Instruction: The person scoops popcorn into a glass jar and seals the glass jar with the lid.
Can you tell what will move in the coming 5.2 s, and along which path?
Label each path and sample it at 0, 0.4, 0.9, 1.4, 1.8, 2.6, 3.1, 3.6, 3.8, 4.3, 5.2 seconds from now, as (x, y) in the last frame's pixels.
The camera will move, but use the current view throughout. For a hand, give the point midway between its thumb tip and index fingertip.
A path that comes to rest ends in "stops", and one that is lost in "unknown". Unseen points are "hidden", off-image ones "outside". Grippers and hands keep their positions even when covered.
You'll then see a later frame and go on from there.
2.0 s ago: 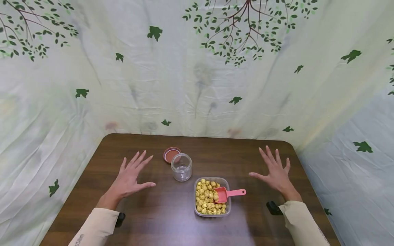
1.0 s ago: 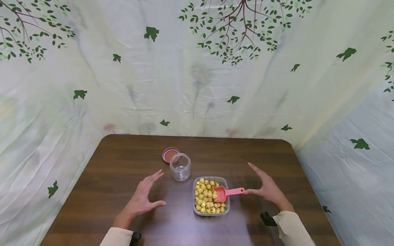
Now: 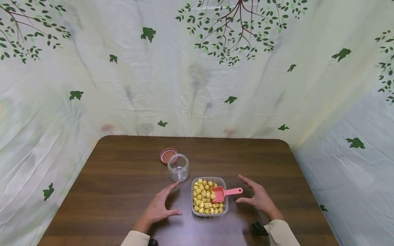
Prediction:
left hand: (175, 197) (180, 198) (186, 199) (189, 199) unknown
right hand: (232, 188) (229, 190) (228, 192) (228, 191) (230, 192) (229, 191) (228, 191) (226, 193) stops

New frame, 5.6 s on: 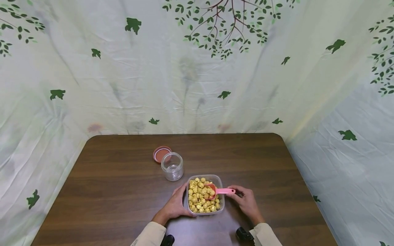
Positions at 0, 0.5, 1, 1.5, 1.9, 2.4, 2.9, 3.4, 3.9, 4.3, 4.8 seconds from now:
pink plastic scoop: (217, 191) (218, 191) (219, 191) (221, 191) (221, 190) (221, 189) (220, 185) (219, 180) (218, 172) (215, 167) (210, 161)
left hand: (187, 198) (187, 198) (187, 198) (187, 198) (187, 198) (185, 197) (180, 200) (167, 198) (157, 187) (156, 175) (160, 168)
right hand: (221, 191) (223, 191) (225, 191) (227, 191) (227, 190) (228, 190) (227, 186) (226, 180) (225, 173) (222, 168) (216, 162)

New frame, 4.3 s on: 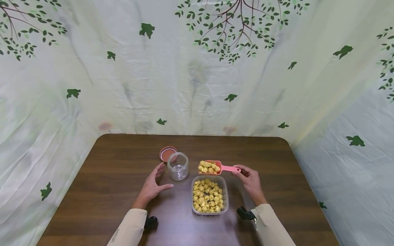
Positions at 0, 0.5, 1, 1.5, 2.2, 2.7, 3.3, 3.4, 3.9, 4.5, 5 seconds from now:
pink plastic scoop: (220, 167) (216, 161) (209, 158) (204, 155) (199, 155) (197, 154) (195, 153) (196, 153) (196, 153) (197, 154) (200, 155)
left hand: (163, 174) (167, 167) (171, 165) (172, 164) (173, 164) (173, 164) (173, 165) (174, 165) (173, 164) (172, 165) (169, 167)
right hand: (227, 169) (222, 163) (215, 158) (210, 155) (205, 154) (203, 152) (201, 150) (202, 149) (202, 151) (203, 152) (208, 154)

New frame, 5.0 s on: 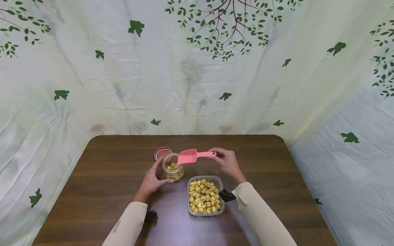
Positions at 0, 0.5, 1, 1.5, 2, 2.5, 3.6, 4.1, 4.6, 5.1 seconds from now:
pink plastic scoop: (195, 155) (204, 159) (213, 165) (219, 172) (225, 177) (225, 181) (221, 184) (219, 183) stops
left hand: (163, 169) (158, 177) (157, 190) (164, 199) (173, 201) (181, 201) (187, 198) stops
right hand: (203, 154) (212, 159) (222, 166) (228, 172) (235, 177) (234, 181) (226, 183) (222, 183) stops

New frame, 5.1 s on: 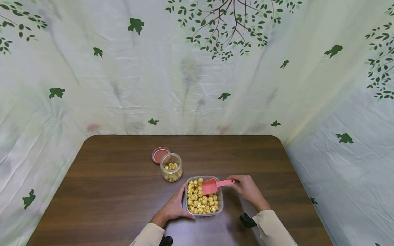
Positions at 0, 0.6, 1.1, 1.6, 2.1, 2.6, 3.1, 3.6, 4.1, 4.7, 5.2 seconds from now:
pink plastic scoop: (216, 185) (214, 186) (212, 187) (210, 189) (209, 190) (209, 190) (210, 190) (211, 190) (213, 191) stops
right hand: (220, 184) (218, 184) (216, 186) (214, 188) (213, 189) (213, 189) (214, 189) (216, 190) (219, 190) stops

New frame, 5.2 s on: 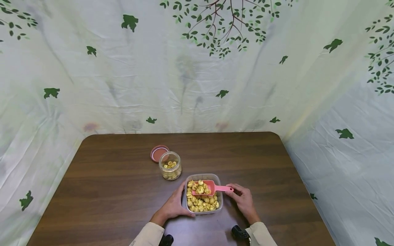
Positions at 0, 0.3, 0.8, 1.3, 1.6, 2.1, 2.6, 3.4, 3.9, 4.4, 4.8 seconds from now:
pink plastic scoop: (214, 188) (213, 187) (213, 182) (212, 176) (210, 173) (207, 164) (202, 158) (191, 154) (189, 154) stops
left hand: (186, 196) (185, 197) (181, 198) (169, 198) (160, 193) (153, 180) (157, 171) (162, 164) stops
right hand: (220, 188) (220, 187) (219, 183) (219, 177) (217, 173) (214, 165) (209, 159) (197, 153) (195, 153) (194, 152) (193, 150)

